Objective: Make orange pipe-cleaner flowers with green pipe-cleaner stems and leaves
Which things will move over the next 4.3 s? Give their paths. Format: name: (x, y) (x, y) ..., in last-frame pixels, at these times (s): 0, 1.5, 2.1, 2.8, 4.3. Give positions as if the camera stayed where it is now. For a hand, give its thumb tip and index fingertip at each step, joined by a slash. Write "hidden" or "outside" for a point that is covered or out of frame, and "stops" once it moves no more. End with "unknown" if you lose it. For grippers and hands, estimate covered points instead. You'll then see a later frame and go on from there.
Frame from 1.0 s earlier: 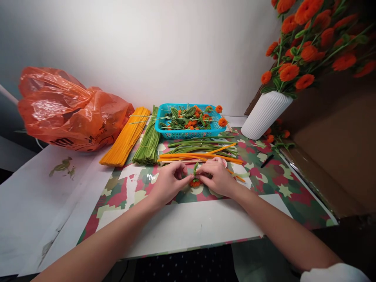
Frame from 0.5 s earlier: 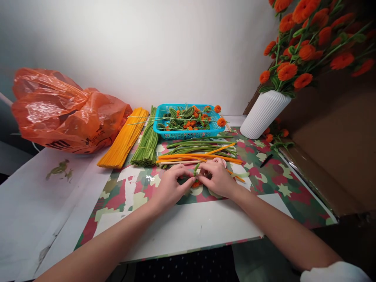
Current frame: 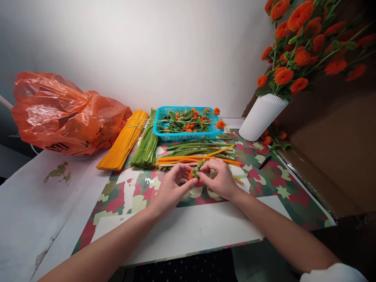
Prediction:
orange pipe-cleaner flower with green stem: (193, 174) (191, 185) (193, 184) (192, 187) (188, 181)
left hand: (198, 178)/(194, 172) (195, 175)/(196, 189) (196, 174)/(197, 177) (197, 184)/(194, 187) (199, 184)/(198, 182)
right hand: (199, 172)/(203, 178) (196, 185)/(196, 183) (196, 177)/(201, 183) (195, 181)/(197, 185) (194, 176)/(200, 181)

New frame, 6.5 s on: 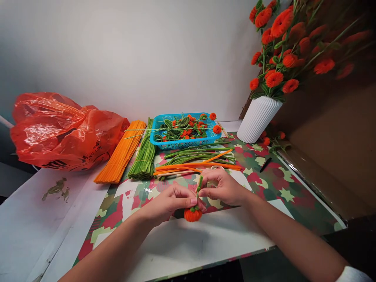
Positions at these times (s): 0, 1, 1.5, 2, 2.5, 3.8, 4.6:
orange pipe-cleaner flower with green stem: (193, 212) (194, 199) (194, 205) (196, 202) (196, 209) (199, 211) (197, 196)
left hand: (200, 202)/(203, 212) (195, 184)/(198, 193) (202, 196)/(200, 203) (205, 194)/(198, 202) (200, 199)/(199, 207) (205, 203)/(202, 207) (191, 178)/(194, 180)
right hand: (196, 194)/(202, 198) (198, 187)/(200, 191) (196, 189)/(197, 193) (197, 186)/(202, 192) (202, 189)/(201, 194) (197, 190)/(201, 196) (199, 182)/(203, 188)

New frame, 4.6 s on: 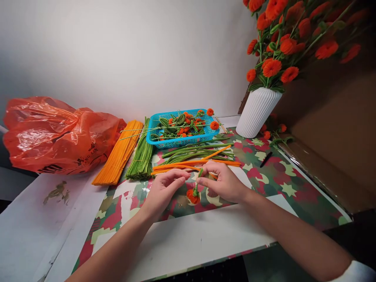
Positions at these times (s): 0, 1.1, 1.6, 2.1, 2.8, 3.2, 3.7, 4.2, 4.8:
orange pipe-cleaner flower with green stem: (193, 195) (189, 202) (188, 204) (185, 211) (185, 210) (183, 221) (179, 218) (184, 219) (187, 211)
left hand: (187, 177)/(191, 179) (196, 189)/(198, 197) (196, 188)/(194, 198) (197, 193)/(197, 205) (198, 195)/(196, 198) (198, 202)/(200, 211) (196, 196)/(197, 207) (196, 195)/(201, 206) (200, 197)/(200, 204)
right hand: (195, 180)/(199, 186) (195, 183)/(197, 189) (193, 184)/(198, 188) (194, 188)/(195, 191) (193, 189)/(196, 192) (194, 193)/(197, 197) (195, 186)/(196, 191) (195, 185)/(194, 189) (193, 188)/(193, 193)

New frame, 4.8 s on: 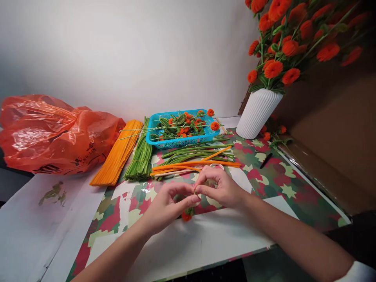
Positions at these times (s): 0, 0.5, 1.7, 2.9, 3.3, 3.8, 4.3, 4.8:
orange pipe-cleaner flower with green stem: (187, 213) (177, 222) (154, 191) (187, 193) (185, 196) (194, 203) (200, 197) (197, 194)
left hand: (201, 198)/(201, 205) (197, 193)/(198, 203) (155, 162)/(161, 166) (184, 185)/(193, 187) (189, 168)/(190, 179) (192, 176)/(195, 182) (195, 176)/(202, 182) (194, 171)/(198, 177)
right hand: (194, 189)/(194, 194) (197, 184)/(197, 190) (194, 188)/(181, 179) (186, 200)/(180, 197) (186, 207)/(184, 208) (185, 199)/(186, 207) (188, 193)/(195, 193) (190, 188)/(192, 189)

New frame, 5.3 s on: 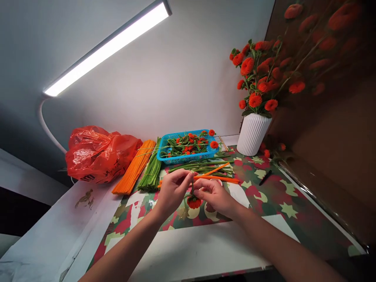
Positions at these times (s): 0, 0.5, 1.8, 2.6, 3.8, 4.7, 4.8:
orange pipe-cleaner flower with green stem: (194, 201) (195, 187) (194, 193) (180, 194) (185, 193) (179, 189) (180, 189)
left hand: (196, 174)/(198, 179) (197, 193)/(199, 186) (190, 203)/(199, 201) (189, 200)/(190, 188) (185, 198)/(191, 192) (185, 193)/(187, 188) (185, 193)/(188, 188)
right hand: (192, 191)/(191, 195) (199, 183)/(198, 187) (194, 199)/(198, 205) (194, 195)/(192, 198) (190, 200)/(195, 203) (189, 195)/(191, 198) (188, 197)/(191, 200)

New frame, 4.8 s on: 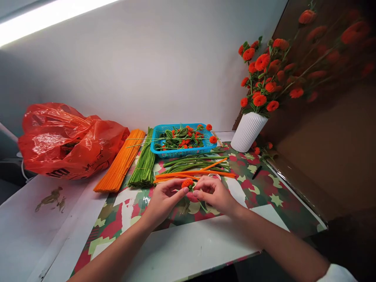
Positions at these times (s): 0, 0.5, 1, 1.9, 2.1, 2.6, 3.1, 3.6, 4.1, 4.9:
orange pipe-cleaner flower with green stem: (188, 185) (193, 187) (192, 196) (211, 142) (209, 132) (200, 125) (199, 129) stops
loose orange pipe cleaners: hidden hidden hidden (220, 194) (220, 194) (220, 194) (211, 176) (203, 158) (226, 173) (269, 158)
left hand: (190, 189)/(190, 183) (190, 191)/(193, 180) (192, 208)/(195, 186) (186, 203)/(176, 162) (180, 182)/(176, 166) (162, 172)/(166, 171) (172, 181)/(173, 181) (189, 197)/(194, 201) (191, 199)/(198, 200) (186, 193)/(191, 190)
right hand: (192, 193)/(194, 196) (194, 195)/(194, 197) (194, 195)/(194, 199) (210, 146)/(207, 148) (209, 130)/(211, 126) (198, 128)/(198, 126) (185, 171)/(184, 173) (196, 154)/(190, 154) (208, 182)/(203, 175) (239, 149)/(244, 150)

